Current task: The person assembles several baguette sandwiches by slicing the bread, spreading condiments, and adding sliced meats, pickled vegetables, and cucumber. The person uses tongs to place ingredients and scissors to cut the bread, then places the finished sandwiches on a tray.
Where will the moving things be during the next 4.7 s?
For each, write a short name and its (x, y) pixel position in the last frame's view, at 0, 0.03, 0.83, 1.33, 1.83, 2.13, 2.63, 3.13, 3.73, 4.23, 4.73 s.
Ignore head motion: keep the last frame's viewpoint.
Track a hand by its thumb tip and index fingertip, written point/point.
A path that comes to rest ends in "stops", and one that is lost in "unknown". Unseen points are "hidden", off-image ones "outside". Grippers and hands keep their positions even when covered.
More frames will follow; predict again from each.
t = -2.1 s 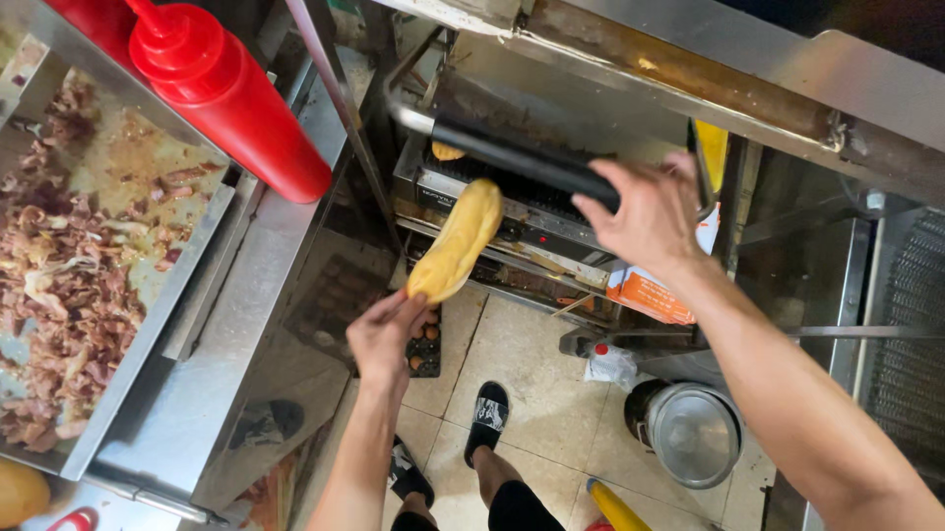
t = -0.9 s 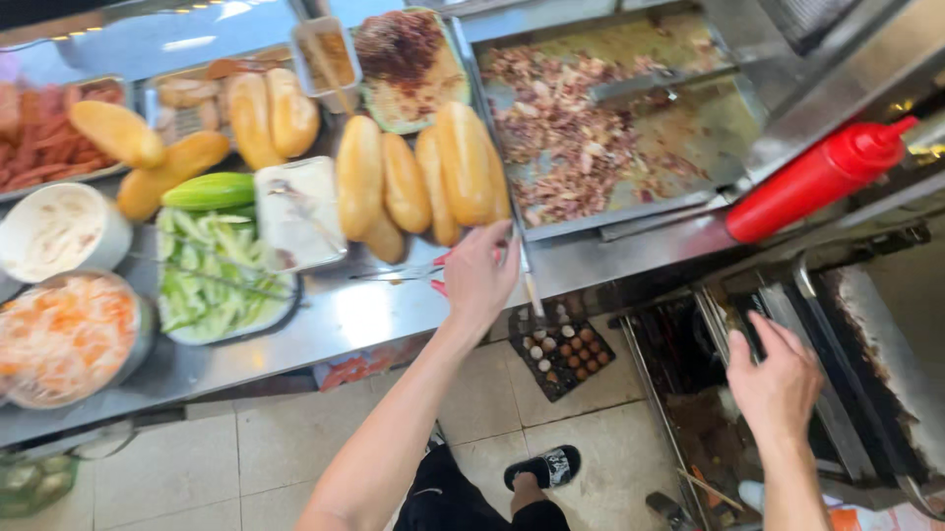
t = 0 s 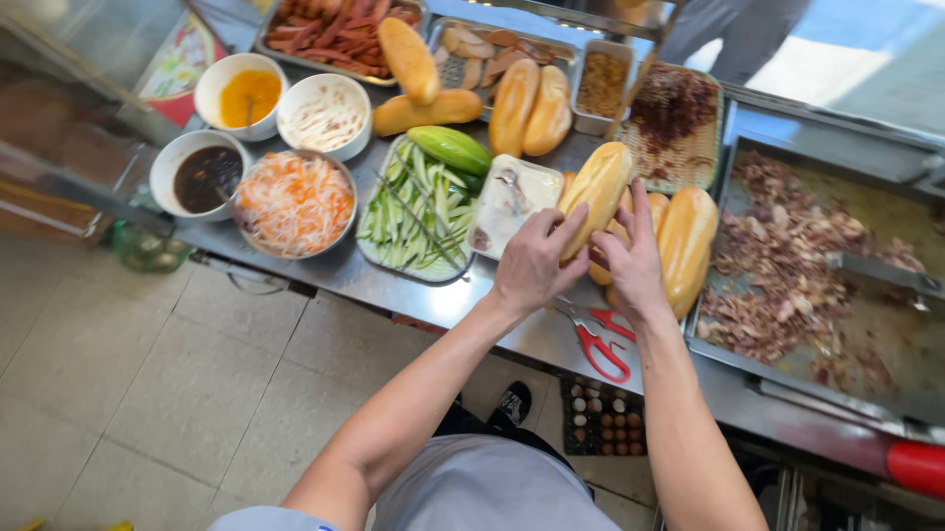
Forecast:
pale slit baguette: (594, 196) (582, 196) (585, 222) (572, 233) (589, 228) stops
baguette sandwich: hidden hidden hidden hidden hidden (284, 119) (339, 204) (346, 185) (442, 172) (281, 154) (274, 187)
metal tongs: (418, 226) (418, 226) (418, 226) (418, 226) (418, 226) (418, 226) (418, 226) (418, 226) (418, 226) (427, 204) (441, 203)
left hand: (583, 251)/(582, 206) (573, 256)/(574, 209) (542, 52)/(531, 15) (398, 27)/(380, 11) outside (257, 147)/(242, 103) (297, 212)/(305, 193) (358, 244)/(325, 181) (441, 225)/(428, 161) (304, 213)/(249, 145) (291, 242)/(253, 178)
right hand: (598, 238)/(637, 184) (586, 239)/(626, 180) (567, 213)/(611, 183) (574, 201)/(596, 171) (403, 172)/(411, 140) (301, 175)/(359, 108) (377, 214)/(425, 153) (381, 199)/(424, 154) (624, 293)/(629, 290) (438, 250)/(449, 223) (428, 230)/(446, 200)

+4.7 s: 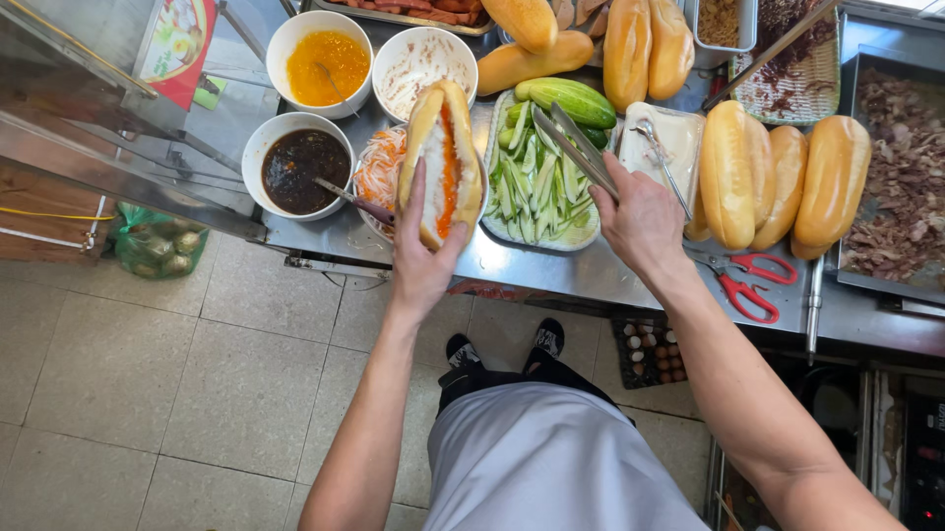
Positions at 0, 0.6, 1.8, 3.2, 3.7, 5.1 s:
baguette sandwich: (442, 165) (485, 151) (501, 37) (505, 30) (502, 33) (443, 31)
metal tongs: (586, 159) (559, 147) (619, 13) outside outside (548, 43)
cucumber slice: hidden (492, 128) (515, 44) (518, 48) (516, 50) hidden
pork roll slice: hidden hidden hidden outside (509, 3) outside
left hand: (464, 225)/(419, 158) (515, 207)/(448, 137) (537, 99)/(457, 25) (536, 92)/(464, 12) (532, 93)/(462, 14) (490, 93)/(400, 23)
right hand: (593, 192)/(605, 157) (582, 190)/(598, 155) (619, 39)/(621, 17) outside outside (587, 75)/(576, 50)

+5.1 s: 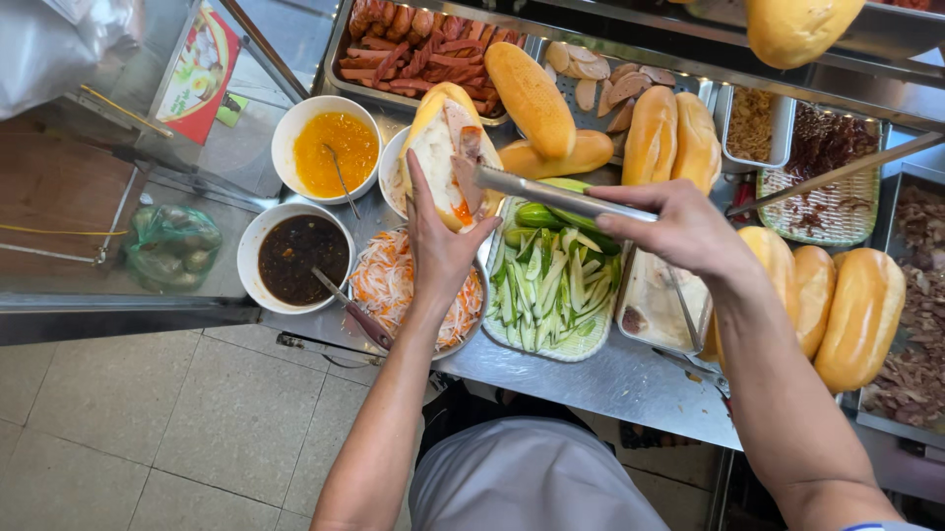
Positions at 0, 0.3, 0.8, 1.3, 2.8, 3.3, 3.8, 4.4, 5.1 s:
baguette sandwich: (450, 158) (367, 171) (328, 183) (487, 189) outside outside outside outside (872, 388)
metal tongs: (561, 198) (509, 99) (448, 80) (581, 250) outside outside outside outside outside
pork roll slice: (459, 121) (358, 133) (319, 144) (501, 144) hidden hidden hidden hidden hidden
pork roll slice: (468, 183) (390, 193) (350, 206) (506, 229) outside outside outside hidden hidden
red sausage strip: hidden hidden (379, 49) (485, 214) outside outside outside outside (868, 405)
portion of shredded roast meat: hidden hidden hidden hidden hidden hidden outside outside (882, 437)
left hand: (497, 221)/(404, 150) (427, 228)/(310, 174) (387, 238)/(275, 181) (529, 272)/(432, 167) outside outside outside outside (886, 481)/(809, 352)
right hand: (603, 224)/(594, 188) (531, 132)/(533, 97) (473, 104)/(463, 72) (614, 303)/(628, 244) outside outside outside outside outside

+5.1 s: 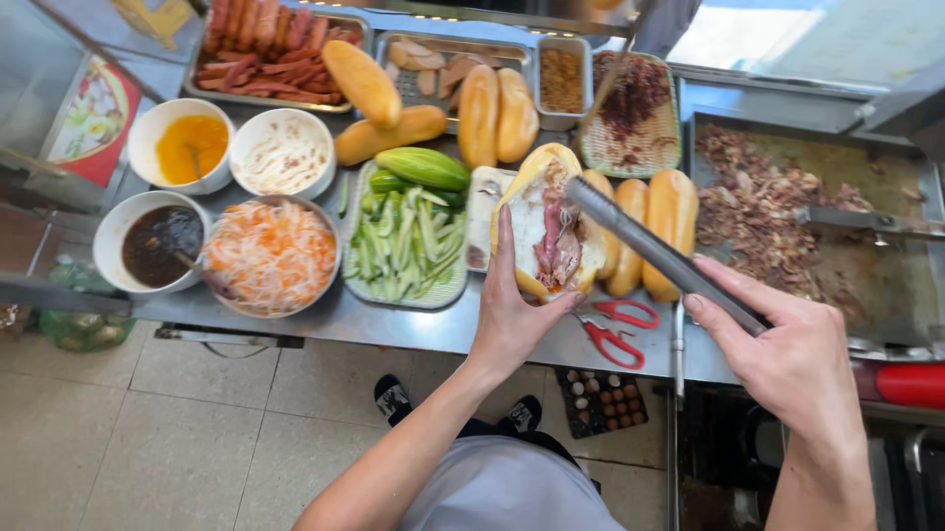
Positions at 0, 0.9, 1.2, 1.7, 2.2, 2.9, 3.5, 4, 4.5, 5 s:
baguette sandwich: (548, 223) (142, 86) (145, 70) (188, 107) (191, 135) (149, 209) (174, 276) (157, 279) (147, 259) (150, 250)
metal tongs: (664, 258) outside outside outside outside outside (211, 259) (134, 294) outside outside
red sausage strip: (549, 236) (136, 87) (142, 71) (192, 129) (185, 120) hidden hidden hidden hidden hidden
portion of shredded roast meat: (564, 258) (168, 120) (173, 104) (214, 142) (211, 145) (172, 213) (195, 273) (174, 277) (168, 267) hidden
clump of pale meat floss: hidden outside outside (164, 67) (237, 174) (177, 241) (203, 301) (181, 306) (174, 287) (172, 275)
bunch of pickled carrot and daikon: hidden hidden hidden hidden hidden hidden hidden (272, 247) (128, 208) (109, 224)
left hand: (582, 296)/(499, 203) (202, 163)/(80, 69) (209, 146)/(81, 57) (260, 190)/(124, 103) (237, 193)/(137, 129) (174, 264)/(105, 220) (195, 329)/(126, 295) (167, 336)/(113, 285) (172, 314)/(109, 258) (181, 304)/(111, 250)
right hand: (692, 302)/(710, 256) outside outside (295, 111)/(315, 59) (366, 228)/(379, 185) (362, 247)/(361, 205) (359, 262)/(343, 234) (348, 277)/(345, 244) (266, 305)/(276, 256) (242, 308)/(236, 265)

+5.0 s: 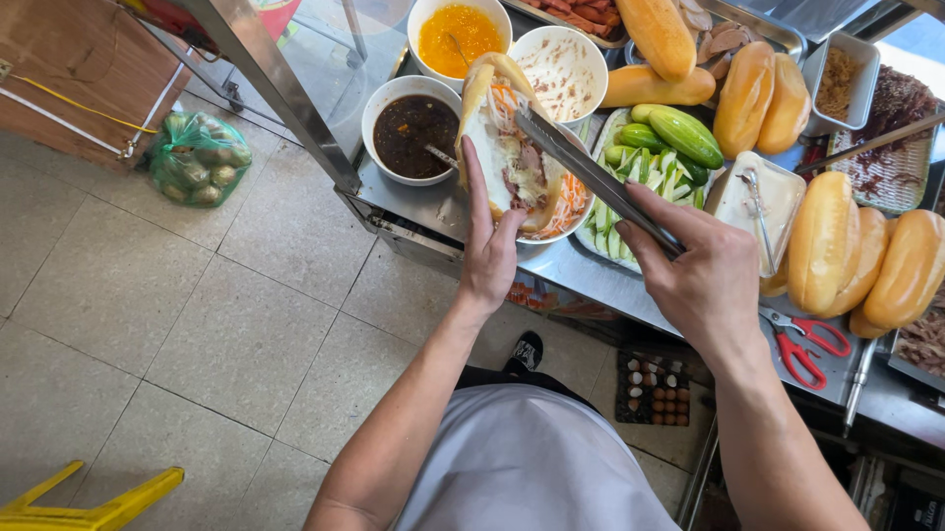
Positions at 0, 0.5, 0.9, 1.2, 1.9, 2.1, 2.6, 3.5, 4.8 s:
baguette sandwich: (509, 145) (521, 148) (508, 151) (469, 146) (400, 212) (390, 218) (400, 181) (420, 163) (826, 284)
metal tongs: (602, 183) (603, 204) (610, 201) (615, 172) (552, 160) stops
sauce ladle with brown handle: (442, 156) (442, 156) (451, 151) (458, 147) (475, 138) (458, 115) (512, 92) (554, 96) (663, 185)
clump of pale meat floss: (520, 177) (526, 189) (532, 199) (491, 188) (423, 251) (414, 256) (422, 213) (447, 214) hidden
bunch of pickled carrot and daikon: (505, 106) (518, 134) (506, 122) (465, 125) (406, 194) (396, 201) (406, 166) (429, 145) (843, 275)
left hand: (517, 210)/(466, 132) (527, 215)/(474, 135) (523, 229)/(463, 148) (480, 221)/(415, 153) (408, 280)/(352, 219) (399, 285)/(346, 225) (408, 237)/(358, 180) (421, 253)/(366, 166) (763, 310)/(755, 223)
right hand: (624, 237)/(638, 192) (638, 247)/(645, 202) (635, 249)/(644, 202) (626, 231)/(651, 190) (498, 136)/(502, 123) (504, 129)/(505, 111) (611, 89)/(603, 86) (690, 148)/(685, 136) (850, 355)/(825, 311)

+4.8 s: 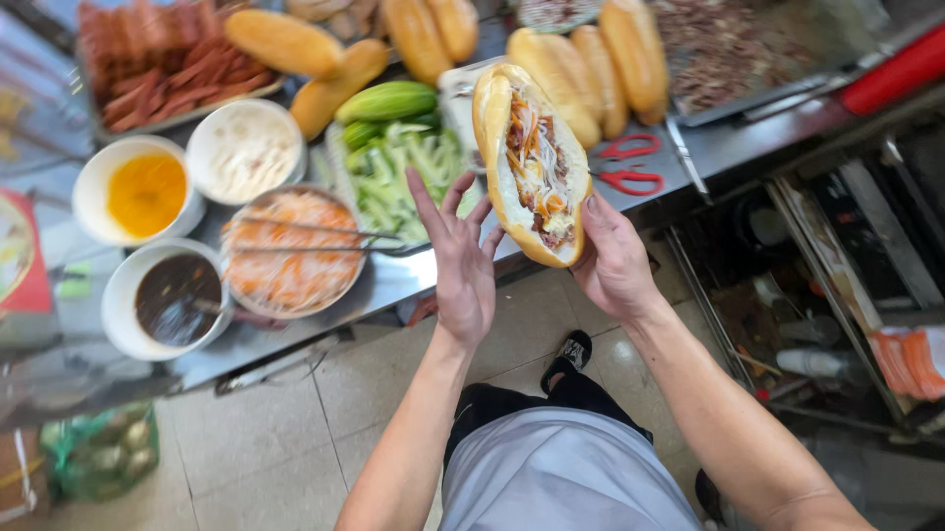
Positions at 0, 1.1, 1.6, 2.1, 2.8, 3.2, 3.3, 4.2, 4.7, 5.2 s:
baguette sandwich: (533, 162) outside outside outside hidden hidden hidden hidden hidden hidden
baguette sandwich: hidden hidden hidden hidden hidden hidden hidden outside (451, 106) (385, 189)
left hand: (477, 241)/(433, 171) outside outside outside (793, 52)/(778, 36) outside outside outside (456, 157)/(414, 128) (416, 236)/(361, 201)
right hand: (587, 203)/(557, 178) outside outside outside (806, 146)/(790, 138) (659, 115)/(639, 108) (626, 113)/(607, 105) (450, 95)/(427, 82) (471, 121)/(475, 15) (424, 173)/(405, 102)

